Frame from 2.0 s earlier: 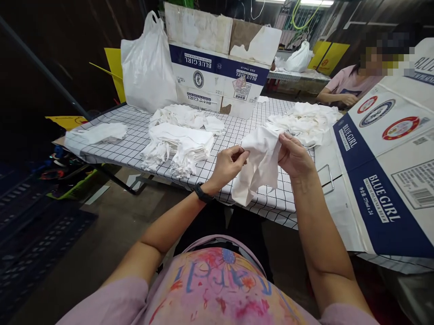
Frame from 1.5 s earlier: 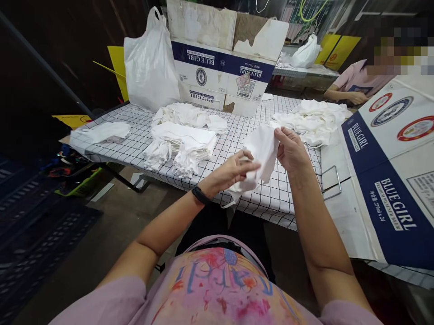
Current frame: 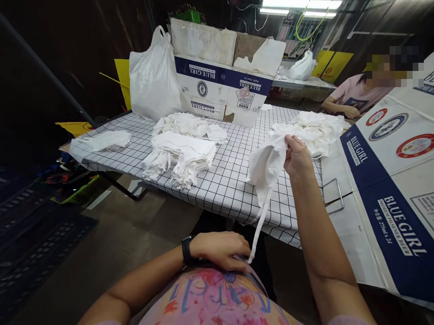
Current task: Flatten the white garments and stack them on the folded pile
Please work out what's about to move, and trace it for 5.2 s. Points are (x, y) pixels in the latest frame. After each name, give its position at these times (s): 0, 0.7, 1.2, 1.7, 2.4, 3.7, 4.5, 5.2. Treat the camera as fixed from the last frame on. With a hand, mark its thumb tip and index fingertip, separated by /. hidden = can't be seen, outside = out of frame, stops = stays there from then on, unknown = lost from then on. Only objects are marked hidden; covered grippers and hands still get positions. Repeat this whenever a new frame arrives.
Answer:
white strappy camisole top: (267, 165) (254, 204) (256, 196) (261, 202) (256, 192) (243, 188) (247, 165) (269, 185)
left hand: (249, 278)/(249, 269) (262, 145)/(268, 158) (232, 172)/(227, 175) (221, 164)/(218, 167) (218, 160)/(214, 161) (267, 135)/(259, 141) (245, 177)/(238, 166) (215, 172)/(214, 170)
right hand: (283, 133)/(287, 140) (269, 155)/(270, 166) (295, 170)/(297, 177) (314, 186)/(311, 187) (312, 173)/(311, 177) (251, 187)/(258, 170) (263, 149)/(261, 132) (328, 166)/(333, 170)

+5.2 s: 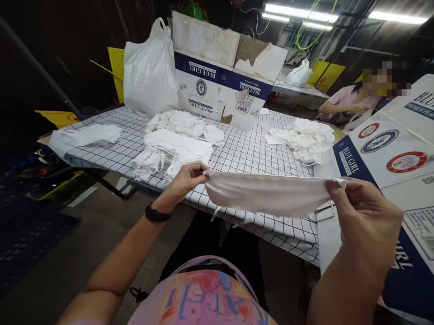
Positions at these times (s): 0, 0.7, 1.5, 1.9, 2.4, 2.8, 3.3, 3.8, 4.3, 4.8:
white strappy camisole top: (268, 194) (245, 190) (243, 190) (245, 188) (257, 186) (250, 182) (258, 176) (265, 171) (264, 174) (261, 173)
left hand: (212, 178)/(210, 175) (223, 169)/(226, 168) (222, 170)/(224, 171) (227, 166)/(227, 168) (228, 158)/(224, 162) (228, 155)/(222, 158) (226, 150)/(215, 146) (229, 146)/(222, 143) (230, 144)/(223, 136) (232, 142)/(225, 134)
right hand: (328, 179)/(331, 183) (279, 181)/(276, 179) (269, 184)/(272, 187) (276, 181)/(279, 186) (293, 184)/(300, 193) (283, 186)/(286, 194) (306, 175)/(308, 172) (317, 165)/(321, 154) (312, 175)/(316, 170) (313, 175)/(316, 170)

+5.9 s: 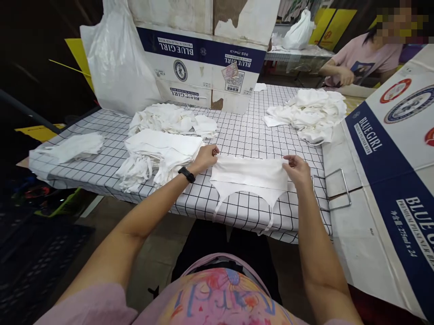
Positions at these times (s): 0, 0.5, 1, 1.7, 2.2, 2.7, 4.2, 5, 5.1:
white strappy camisole top: (249, 176) (278, 168) (282, 241) (247, 164) (244, 164) (247, 166) (249, 164) stops
left hand: (213, 160)/(218, 155) (190, 130)/(195, 122) (175, 164)/(175, 152) (216, 150)/(222, 146) (261, 174)/(268, 169) (280, 199)/(283, 183) (269, 199)/(272, 197) (257, 170)/(256, 175) (257, 170)/(257, 174)
right hand: (283, 164)/(284, 158) (365, 163)/(397, 150) (389, 206)/(416, 198) (276, 157)/(277, 153) (277, 186)/(275, 187) (266, 227)/(265, 229) (275, 204)/(272, 203) (264, 173)/(264, 181) (263, 172)/(263, 180)

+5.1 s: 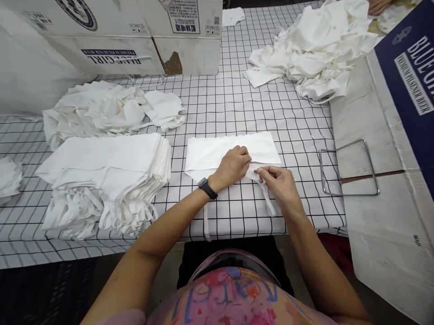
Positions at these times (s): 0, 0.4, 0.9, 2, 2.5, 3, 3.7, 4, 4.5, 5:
white strappy camisole top: (233, 154) (231, 154) (230, 154) (230, 156) (230, 155) (230, 155) (231, 159) (230, 168) (229, 175) (223, 188)
left hand: (248, 161)/(249, 166) (249, 161)/(249, 166) (249, 162)/(248, 166) (252, 159)/(251, 166) (251, 159)/(251, 167) (250, 161)/(248, 169) (256, 180)/(256, 172) (235, 216)/(238, 212) (195, 248)/(210, 241) (200, 242)/(202, 239)
right hand: (256, 168)/(258, 179) (251, 164)/(252, 171) (251, 166)/(257, 172) (253, 164)/(260, 168) (256, 162)/(263, 167) (252, 163)/(255, 169) (278, 219)/(280, 211) (235, 256)/(233, 249) (197, 274)/(208, 279) (204, 272)/(205, 279)

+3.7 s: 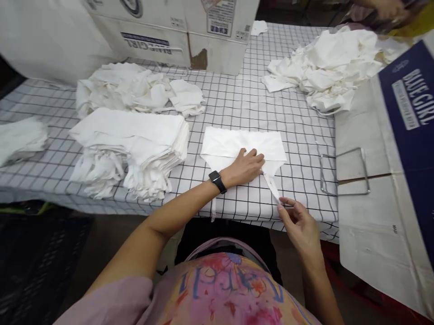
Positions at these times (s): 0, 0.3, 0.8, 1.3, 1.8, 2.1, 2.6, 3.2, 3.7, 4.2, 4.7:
white strappy camisole top: (243, 149) (245, 153) (243, 160) (240, 166) (241, 163) (243, 160) (242, 154) (246, 151) stops
left hand: (264, 170)/(264, 165) (243, 195)/(245, 193) (202, 221)/(216, 216) (210, 213)/(212, 211) (217, 229)/(223, 231) (222, 215)/(219, 219) (227, 200)/(226, 202) (226, 155)/(227, 159) (229, 154)/(228, 157) (229, 154)/(227, 161) (230, 154)/(227, 162)
right hand: (280, 205)/(281, 200) (237, 233)/(234, 228) (203, 240)/(210, 248) (216, 230)/(213, 241) (218, 220)/(222, 229) (226, 211)/(224, 210) (229, 190)/(227, 192) (233, 162)/(233, 168) (234, 155)/(232, 161) (232, 153)/(232, 158) (232, 152)/(232, 157)

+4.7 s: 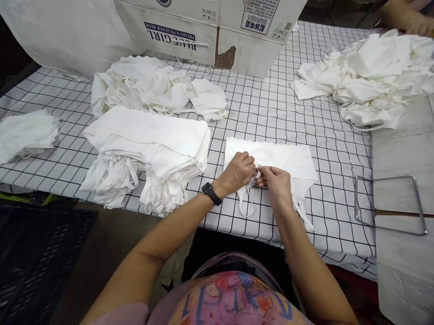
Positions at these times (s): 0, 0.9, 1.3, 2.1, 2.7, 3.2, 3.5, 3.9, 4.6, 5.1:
left hand: (254, 167)/(250, 175) (253, 166)/(250, 174) (253, 166)/(250, 174) (251, 166)/(250, 173) (243, 168)/(248, 167) (235, 181)/(237, 177) (253, 218)/(241, 215) (244, 223)/(236, 228) (269, 171)/(267, 152) (239, 156)/(231, 140)
right hand: (258, 167)/(257, 172) (258, 168)/(257, 172) (257, 169)/(256, 174) (254, 173)/(258, 178) (246, 208)/(245, 197) (268, 235)/(259, 225) (315, 226)/(309, 224) (310, 233)/(306, 232) (284, 157)/(289, 144) (307, 148)/(312, 142)

